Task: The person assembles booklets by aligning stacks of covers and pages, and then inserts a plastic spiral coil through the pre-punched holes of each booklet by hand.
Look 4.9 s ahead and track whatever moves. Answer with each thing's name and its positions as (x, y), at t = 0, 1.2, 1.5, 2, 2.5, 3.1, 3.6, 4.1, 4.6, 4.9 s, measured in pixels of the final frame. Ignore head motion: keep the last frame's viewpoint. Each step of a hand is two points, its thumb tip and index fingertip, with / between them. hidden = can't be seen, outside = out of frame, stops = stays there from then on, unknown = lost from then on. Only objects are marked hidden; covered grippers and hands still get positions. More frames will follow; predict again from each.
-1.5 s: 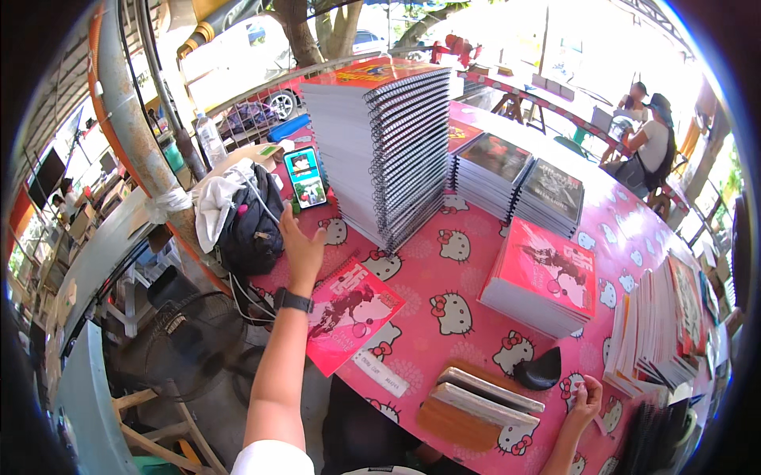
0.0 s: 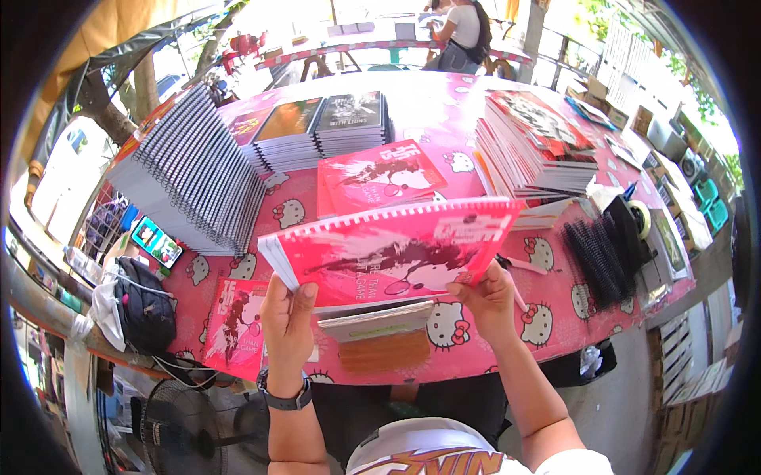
pink tennis booklet: (390, 259) (370, 298) (364, 300) (365, 300) (361, 301) (363, 298) (362, 299) (363, 297) (358, 301) (353, 296)
black curved rubber pad: (427, 261) (427, 261) (427, 261) (427, 261) (427, 261) (427, 261) (427, 261) (419, 267) (426, 269) (447, 281)
black spiral coil: hidden hidden hidden (481, 314) (464, 313) (458, 317) (479, 328) (495, 332) (484, 327) (494, 331)
left hand: (311, 283)/(308, 266) (366, 319)/(310, 271) (451, 318)/(430, 293) (424, 319)/(431, 306) (426, 324)/(431, 311) (432, 321)/(436, 305) (441, 324)/(437, 315) (439, 321)/(435, 306) (441, 321)/(435, 314) (439, 325)/(432, 316)
right hand: (454, 285)/(464, 269) (548, 264)/(555, 259) (552, 282)/(558, 274) (464, 317)/(456, 301) (457, 317)/(446, 306) (454, 318)/(438, 287) (423, 290)/(428, 253) (413, 292)/(417, 257) (424, 299)/(422, 260) (458, 294)/(434, 275)

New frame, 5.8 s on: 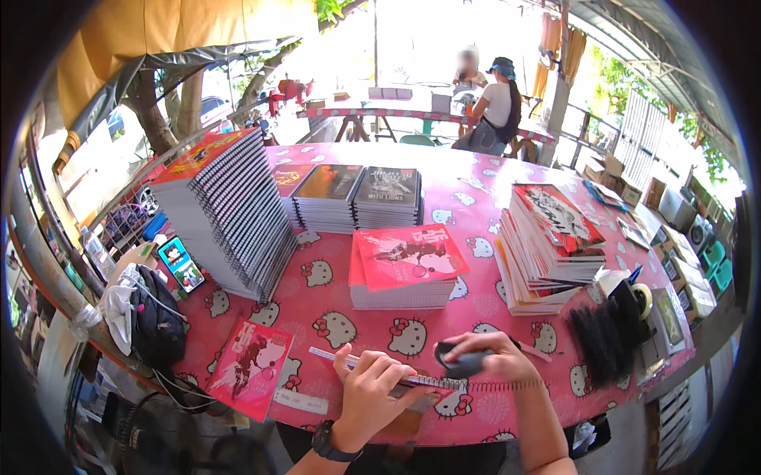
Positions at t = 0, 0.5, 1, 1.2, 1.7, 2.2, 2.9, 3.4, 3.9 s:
pink tennis booklet: (383, 374) (380, 373) (382, 374) (380, 383) (372, 383) (374, 379) (388, 386) stops
black curved rubber pad: (461, 361) (457, 361) (441, 380) (441, 364) (423, 370) (408, 368) (411, 364) (387, 370) (411, 347)
black spiral coil: (482, 385) (484, 394) (473, 402) (464, 398) (452, 397) (442, 391) (440, 393) (427, 392) (413, 388)
left hand: (425, 387)/(411, 375) (419, 380)/(414, 372) (393, 383)/(384, 372) (392, 382)/(385, 371) (389, 384)/(384, 346) (338, 359)/(329, 339) (343, 365)/(339, 345) (341, 364)/(337, 345) (337, 361)/(337, 345)
right hand: (482, 373)/(454, 364) (470, 370)/(442, 358) (460, 386)/(430, 369) (451, 377)/(430, 362) (426, 380)/(408, 363) (417, 372)/(398, 358) (416, 368)/(397, 356) (401, 366)/(381, 358) (417, 362)/(416, 339)

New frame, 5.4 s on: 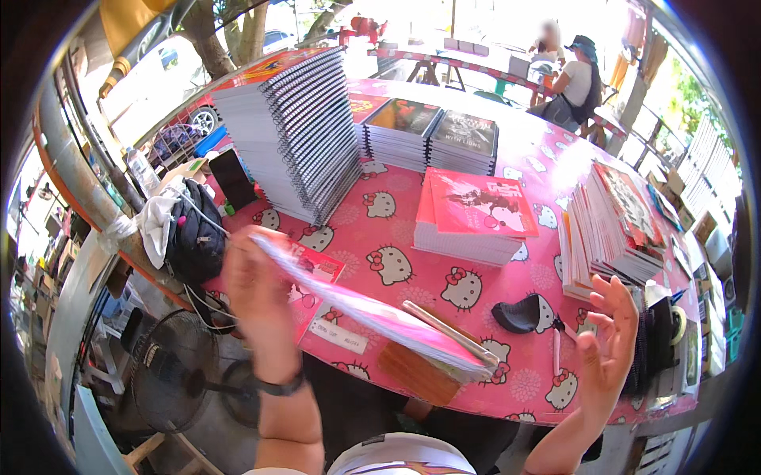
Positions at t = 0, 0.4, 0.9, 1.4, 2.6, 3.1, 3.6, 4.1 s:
pink tennis booklet: (369, 311) (286, 301) (293, 297) stops
pink tennis booklet: (480, 204) (480, 204) (480, 204) (443, 196) (486, 352) (499, 360) (527, 334) (500, 337)
black spiral coil: (363, 318) (321, 312) stops
left hand: (248, 247)/(270, 241) (328, 260)/(327, 255) (393, 221)/(377, 206) (373, 205)/(367, 191) (385, 308)/(393, 290) (403, 319)/(401, 290) (395, 305)/(392, 276) (347, 300)/(349, 265)
right hand: (575, 333)/(604, 283) (531, 328)/(537, 314) (517, 332)/(522, 320) (534, 341)/(536, 332) (504, 397)/(518, 377) (502, 401)/(516, 385) (477, 374)/(482, 358) (456, 372)/(466, 343)

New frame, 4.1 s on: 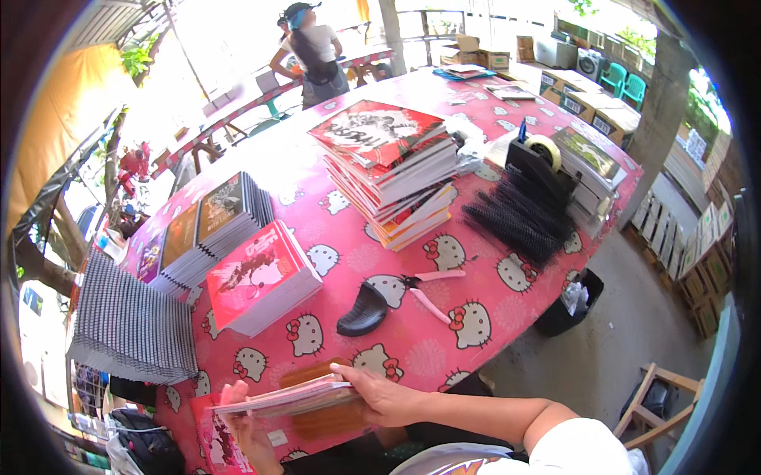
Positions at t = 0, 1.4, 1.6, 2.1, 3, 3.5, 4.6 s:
pink tennis booklet: (285, 397) (279, 404) (281, 392) (277, 397) (269, 400) (266, 400) (284, 408)
black curved rubber pad: (363, 311) (363, 311) (363, 311) (363, 311) (363, 311) (365, 313) (354, 366)
black spiral coil: hidden hidden (368, 376) (370, 375) (372, 386) (400, 405) (398, 379)
left hand: (236, 417)/(223, 388) (347, 375)/(328, 361) (368, 375)/(338, 351) (356, 378)/(330, 355) (342, 398)/(336, 391) (360, 402)/(349, 388) (339, 397)/(318, 401)
right hand: (359, 398)/(339, 375) (384, 364)/(364, 342) (372, 382)/(352, 366) (368, 381)/(355, 373) (363, 396)/(341, 378) (363, 335)/(366, 294) (365, 375)/(352, 365)

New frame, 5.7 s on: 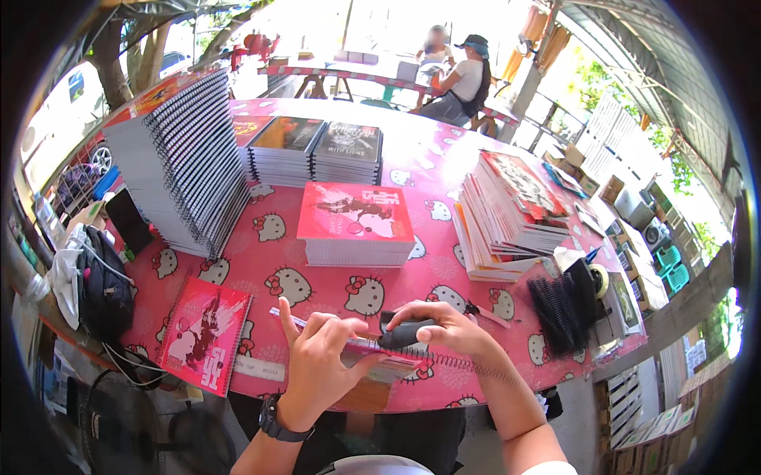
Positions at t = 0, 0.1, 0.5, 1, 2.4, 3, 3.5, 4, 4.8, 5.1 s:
pink tennis booklet: (351, 342) (350, 345) (356, 342) (349, 347) (376, 342) (370, 340) (366, 344) (413, 362) (193, 304) (200, 332)
black curved rubber pad: (404, 334) (408, 351) (408, 335) (387, 345) (366, 315) (325, 303) (413, 311) (429, 322) stops
black spiral coil: (446, 360) (451, 380) (442, 366) (443, 368) (412, 346) (382, 333) (386, 334) (423, 356) (214, 237) (170, 325)
left hand: (378, 353)/(365, 328) (373, 354)/(364, 339) (378, 358)/(369, 344) (358, 357)/(342, 341) (320, 322)/(297, 286) (301, 316)/(293, 293) (307, 321)/(306, 298) (411, 370)/(412, 352) (130, 347)/(132, 337) (172, 369)/(152, 365)
right hand: (419, 338)/(393, 327) (435, 350)/(392, 339) (431, 342)/(394, 328) (411, 351)/(377, 337) (372, 323)/(358, 309) (347, 308)/(330, 298) (410, 326)/(422, 296) (417, 376)/(433, 356) (475, 295)/(471, 288) (414, 224)/(420, 222)

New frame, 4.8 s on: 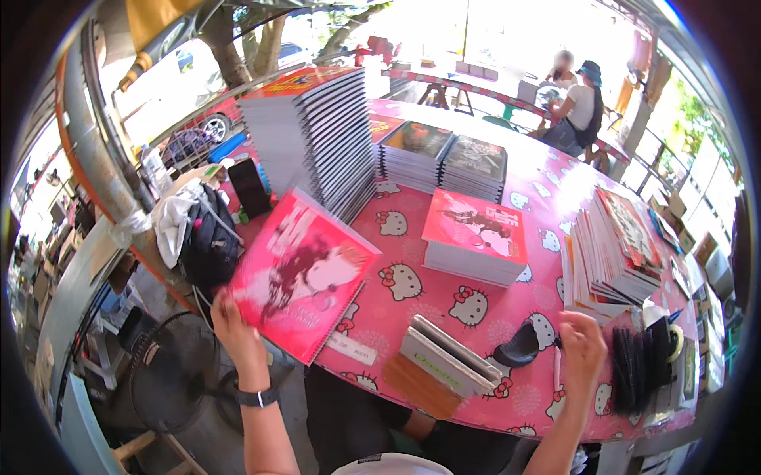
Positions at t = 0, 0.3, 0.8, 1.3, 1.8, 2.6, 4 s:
pink tennis booklet: (303, 275) (300, 302) stops
pink tennis booklet: (477, 227) (477, 227) (501, 226) (478, 300) (456, 342) (413, 350) (410, 342)
loose pink cover sheet: hidden hidden (442, 219) (448, 250) (456, 304) (434, 305) (508, 229)
black spiral coil: (337, 220) (271, 289) (271, 289) (271, 289) (271, 289) (271, 289) hidden
left hand: (225, 298)/(230, 290) (257, 329)/(238, 320) (383, 300)/(363, 267) (413, 283)/(395, 256) (408, 320)/(395, 293) (378, 306)/(381, 299) (372, 273)/(377, 288)
right hand: (567, 325)/(565, 317) (524, 246)/(530, 246) (545, 255)/(547, 259) (532, 365)/(541, 358) (493, 399)/(499, 389) (473, 316)/(486, 302) (608, 374)/(617, 365)

